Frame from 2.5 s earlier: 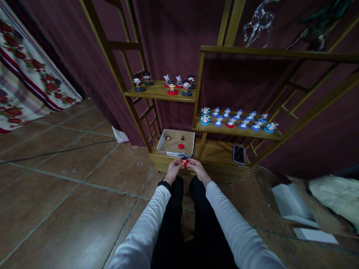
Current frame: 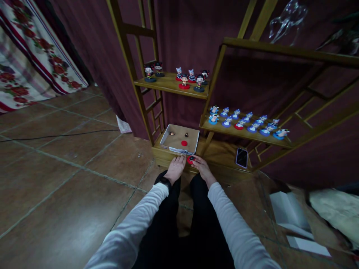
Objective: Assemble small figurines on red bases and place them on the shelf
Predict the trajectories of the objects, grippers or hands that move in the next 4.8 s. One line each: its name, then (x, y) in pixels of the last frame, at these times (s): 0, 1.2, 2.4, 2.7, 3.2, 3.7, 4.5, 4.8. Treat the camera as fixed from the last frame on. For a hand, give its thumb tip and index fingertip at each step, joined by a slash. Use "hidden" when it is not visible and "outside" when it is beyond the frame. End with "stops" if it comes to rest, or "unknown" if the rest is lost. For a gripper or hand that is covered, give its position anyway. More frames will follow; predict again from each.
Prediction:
left hand: (183, 164)/(187, 156) (189, 165)/(190, 156) (189, 160)/(189, 156) stops

